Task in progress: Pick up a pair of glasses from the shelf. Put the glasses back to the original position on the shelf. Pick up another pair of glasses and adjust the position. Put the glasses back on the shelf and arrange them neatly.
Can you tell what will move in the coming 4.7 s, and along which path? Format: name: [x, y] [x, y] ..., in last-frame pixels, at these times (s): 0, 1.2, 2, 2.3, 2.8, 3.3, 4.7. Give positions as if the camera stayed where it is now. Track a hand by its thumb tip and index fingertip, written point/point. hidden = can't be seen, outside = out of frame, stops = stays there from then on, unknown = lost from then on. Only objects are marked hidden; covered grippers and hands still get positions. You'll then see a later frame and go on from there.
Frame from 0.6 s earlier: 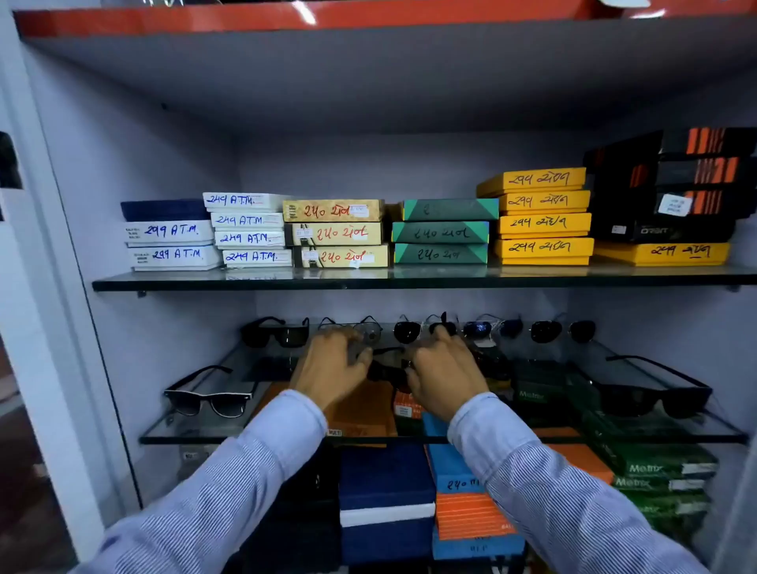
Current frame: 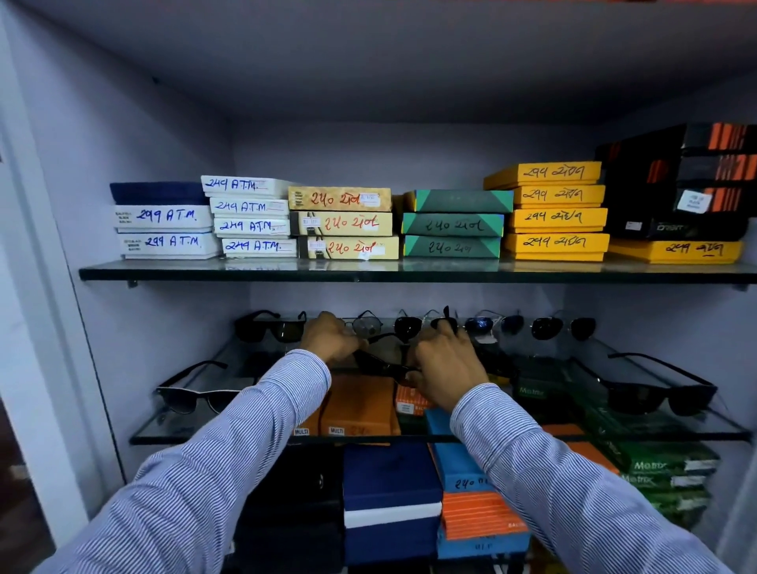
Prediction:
brown-tinted rounded sunglasses: [383, 365] [309, 387] [314, 397] stops
dark rectangular sunglasses with brown lenses: hidden [455, 362] [458, 365] [452, 363] [444, 360] [439, 360] [448, 396]
left hand: [367, 343]/[353, 347] [272, 363]/[270, 363] [378, 346]/[367, 348] [442, 358]/[439, 360] [445, 352]/[442, 359] [415, 335]/[412, 336] [431, 351]/[413, 351]
right hand: [410, 372]/[420, 358] [360, 364]/[357, 364] [449, 349]/[466, 347] [467, 379]/[461, 380] [455, 379]/[447, 373] [452, 353]/[451, 330] [491, 357]/[505, 351]

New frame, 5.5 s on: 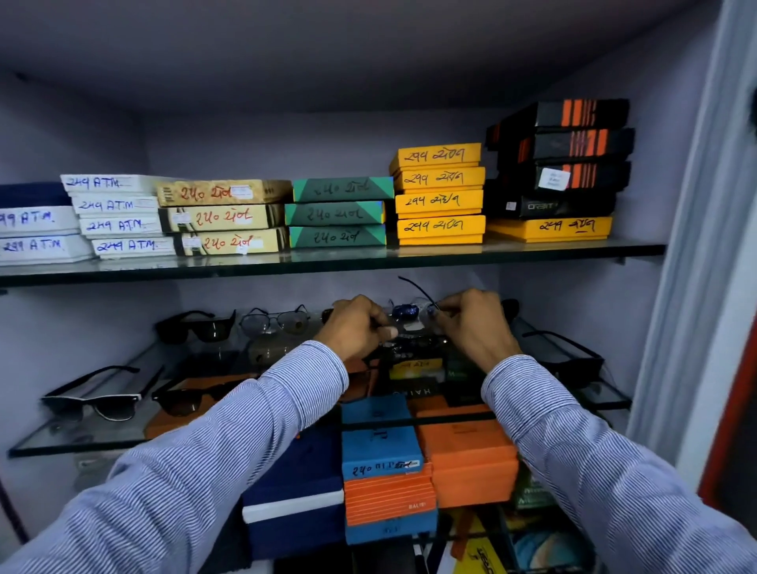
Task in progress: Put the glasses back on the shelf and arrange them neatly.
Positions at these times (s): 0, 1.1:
thin-framed dark sunglasses: [419, 335] [448, 372]
left hand: [396, 333]/[384, 325] [396, 351]/[391, 341]
right hand: [437, 313]/[437, 317] [472, 351]/[483, 342]

